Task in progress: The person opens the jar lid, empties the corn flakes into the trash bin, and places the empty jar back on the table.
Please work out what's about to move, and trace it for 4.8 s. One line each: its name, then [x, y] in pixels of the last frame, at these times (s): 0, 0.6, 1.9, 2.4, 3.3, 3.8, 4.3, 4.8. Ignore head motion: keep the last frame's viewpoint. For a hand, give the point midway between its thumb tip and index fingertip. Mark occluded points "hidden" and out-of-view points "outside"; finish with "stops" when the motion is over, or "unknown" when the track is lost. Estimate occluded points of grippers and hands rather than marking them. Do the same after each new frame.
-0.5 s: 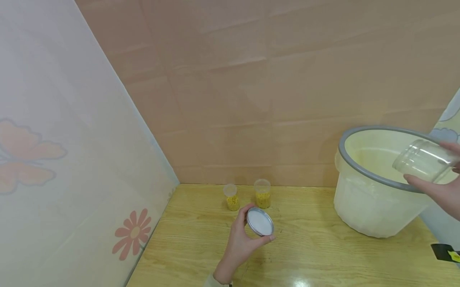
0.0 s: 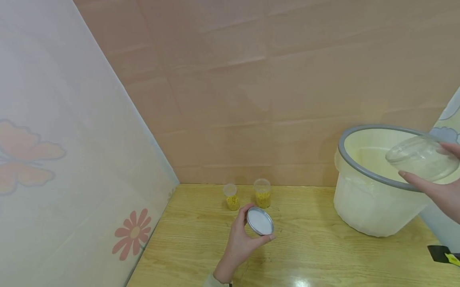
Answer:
short clear plastic jar: [422, 159] [415, 160] [351, 217] [343, 229] [330, 233] [326, 229] stops
metal lid with white lining: [260, 222] [262, 222] [278, 231] [279, 235] [287, 235] [288, 231] stops
left hand: [268, 221] [270, 222] [285, 233] [285, 237] [294, 236] [293, 234] [292, 234] [283, 224]
right hand: [440, 153] [428, 156] [354, 218] [349, 234] [337, 237] [333, 234] [335, 235] [339, 231]

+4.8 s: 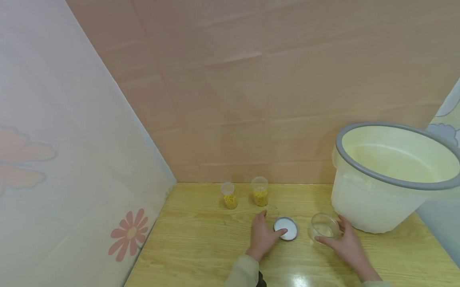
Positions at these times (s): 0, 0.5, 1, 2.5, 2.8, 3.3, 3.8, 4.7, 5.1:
larger clear jar of corn flakes: [260, 192] [260, 192] [261, 193] [263, 194] [265, 194] [274, 201] [287, 213] [291, 226] [289, 228]
clear plastic lid: [259, 183] [259, 183] [259, 183] [262, 183] [264, 184] [271, 188] [285, 197] [289, 211] [287, 214]
left hand: [281, 222] [262, 200] [261, 188] [267, 185] [270, 185] [278, 190] [292, 201] [300, 212] [304, 218]
right hand: [337, 229] [342, 227] [341, 228] [331, 218] [325, 218] [313, 220] [297, 223] [287, 237] [282, 238]

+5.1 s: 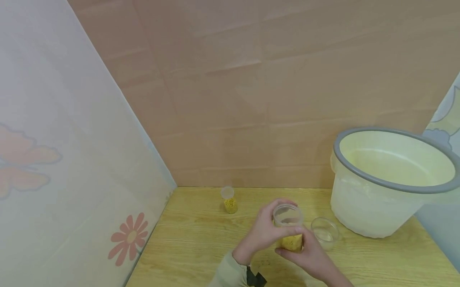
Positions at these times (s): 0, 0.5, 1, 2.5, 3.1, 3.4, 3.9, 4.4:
left hand: [305, 220] [304, 220] [302, 218] [298, 214] [292, 215] [295, 217] stops
right hand: [283, 240] [282, 235] [280, 236] [293, 230] [292, 231] [286, 234] [281, 237] [286, 236]

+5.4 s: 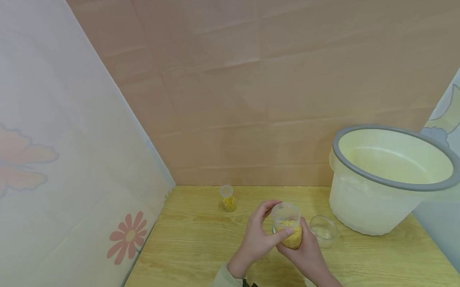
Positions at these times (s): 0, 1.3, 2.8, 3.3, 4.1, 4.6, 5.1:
clear plastic lid: [285, 214] [287, 215] [287, 213] [278, 219] [283, 216] [278, 219] [276, 219]

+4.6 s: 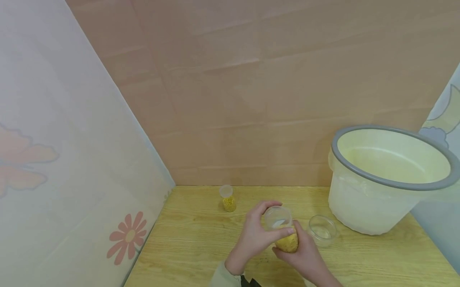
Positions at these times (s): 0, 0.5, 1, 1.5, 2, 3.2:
larger clear jar of corn flakes: [284, 233] [283, 235] [286, 233] [293, 230] [300, 226] [342, 205]
clear plastic lid: [277, 218] [275, 219] [274, 214] [270, 211] [270, 209] [264, 209]
left hand: [293, 219] [294, 222] [288, 213] [282, 210] [279, 209] [273, 209]
right hand: [282, 241] [281, 242] [283, 243] [292, 239] [298, 238] [344, 211]

